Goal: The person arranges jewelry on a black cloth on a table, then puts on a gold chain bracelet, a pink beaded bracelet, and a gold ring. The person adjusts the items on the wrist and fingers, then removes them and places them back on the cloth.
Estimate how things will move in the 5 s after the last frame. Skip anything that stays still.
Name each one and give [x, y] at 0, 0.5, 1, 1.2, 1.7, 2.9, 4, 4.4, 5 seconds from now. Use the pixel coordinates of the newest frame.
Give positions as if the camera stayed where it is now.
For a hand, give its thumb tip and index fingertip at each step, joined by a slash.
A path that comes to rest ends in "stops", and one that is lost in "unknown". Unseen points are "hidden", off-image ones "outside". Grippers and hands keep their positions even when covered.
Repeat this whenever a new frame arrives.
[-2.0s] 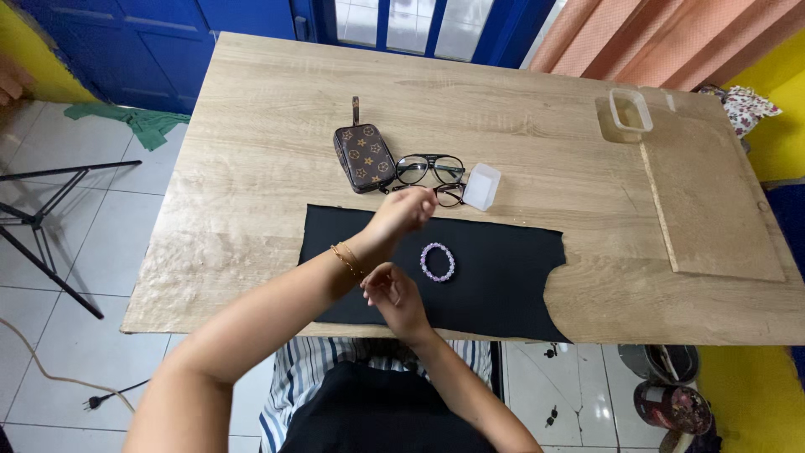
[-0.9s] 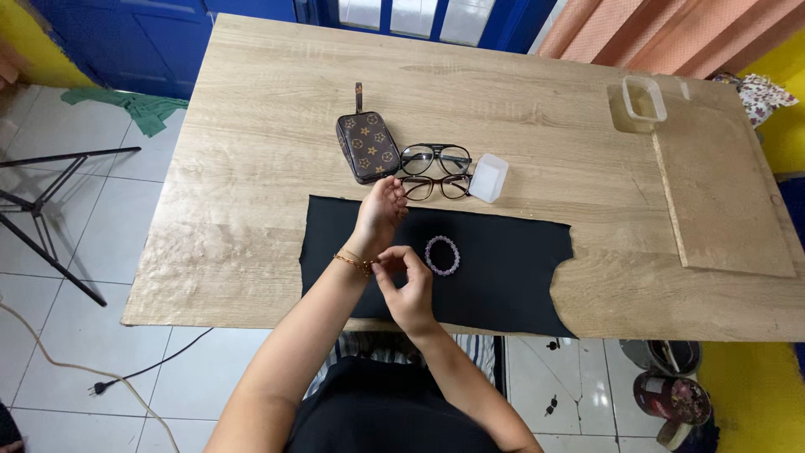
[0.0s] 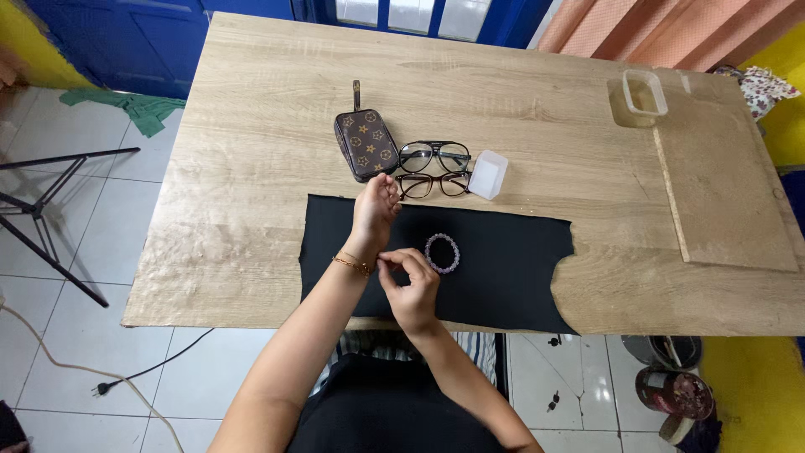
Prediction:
left hand: [381, 174]/[387, 183] [372, 174]/[380, 183] [372, 176]/[380, 184] [371, 176]/[379, 184] [370, 176]/[377, 185] [364, 171]/[370, 178] [405, 185]/[410, 195] [402, 178]/[409, 187] [395, 173]/[402, 182]
right hand: [380, 260]/[384, 256] [383, 260]/[387, 257] [383, 261]/[386, 254] [384, 260]/[386, 253] [383, 258]/[406, 247] [369, 286]/[396, 262] [377, 278]/[407, 262] stops

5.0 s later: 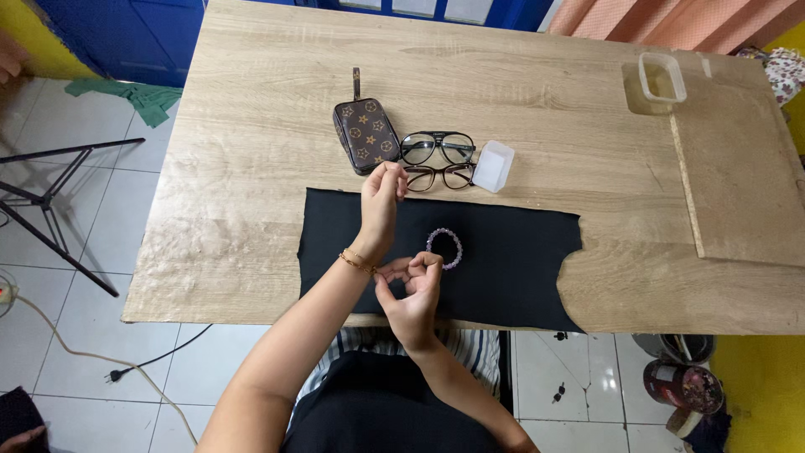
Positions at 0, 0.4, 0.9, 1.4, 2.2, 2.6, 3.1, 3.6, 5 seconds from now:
pink-purple beaded bracelet: [444, 248] [444, 248] [444, 248] [444, 248] [444, 248] [444, 248] [457, 229] [471, 210] [480, 267]
left hand: [396, 167]/[403, 176] [389, 163]/[398, 175] [435, 214]/[432, 204] [411, 219]/[409, 192] [408, 214]/[406, 171] [439, 247]/[441, 219] [456, 232]/[447, 227] [465, 246]/[477, 222] [459, 266]/[490, 233]
right hand: [376, 275]/[406, 260] [375, 276]/[404, 262] [419, 251]/[431, 241] [424, 221]/[430, 197] [409, 220]/[409, 181] [458, 210]/[450, 184] [485, 234]/[479, 222] [472, 231]/[471, 218] [496, 152]/[450, 125]

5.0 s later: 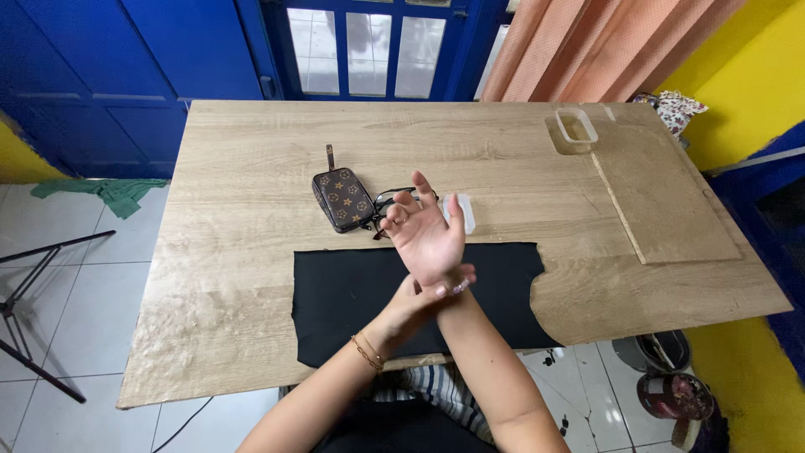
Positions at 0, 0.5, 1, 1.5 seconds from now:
pink-purple beaded bracelet: [457, 288] [449, 296] [454, 305] [459, 313]
left hand: [439, 292]/[462, 262] [417, 356]/[421, 329] [439, 323]/[466, 287] [450, 348]/[467, 332]
right hand: [453, 193]/[412, 177] [355, 258]/[341, 237] [348, 288]/[326, 266] [353, 308]/[332, 278]

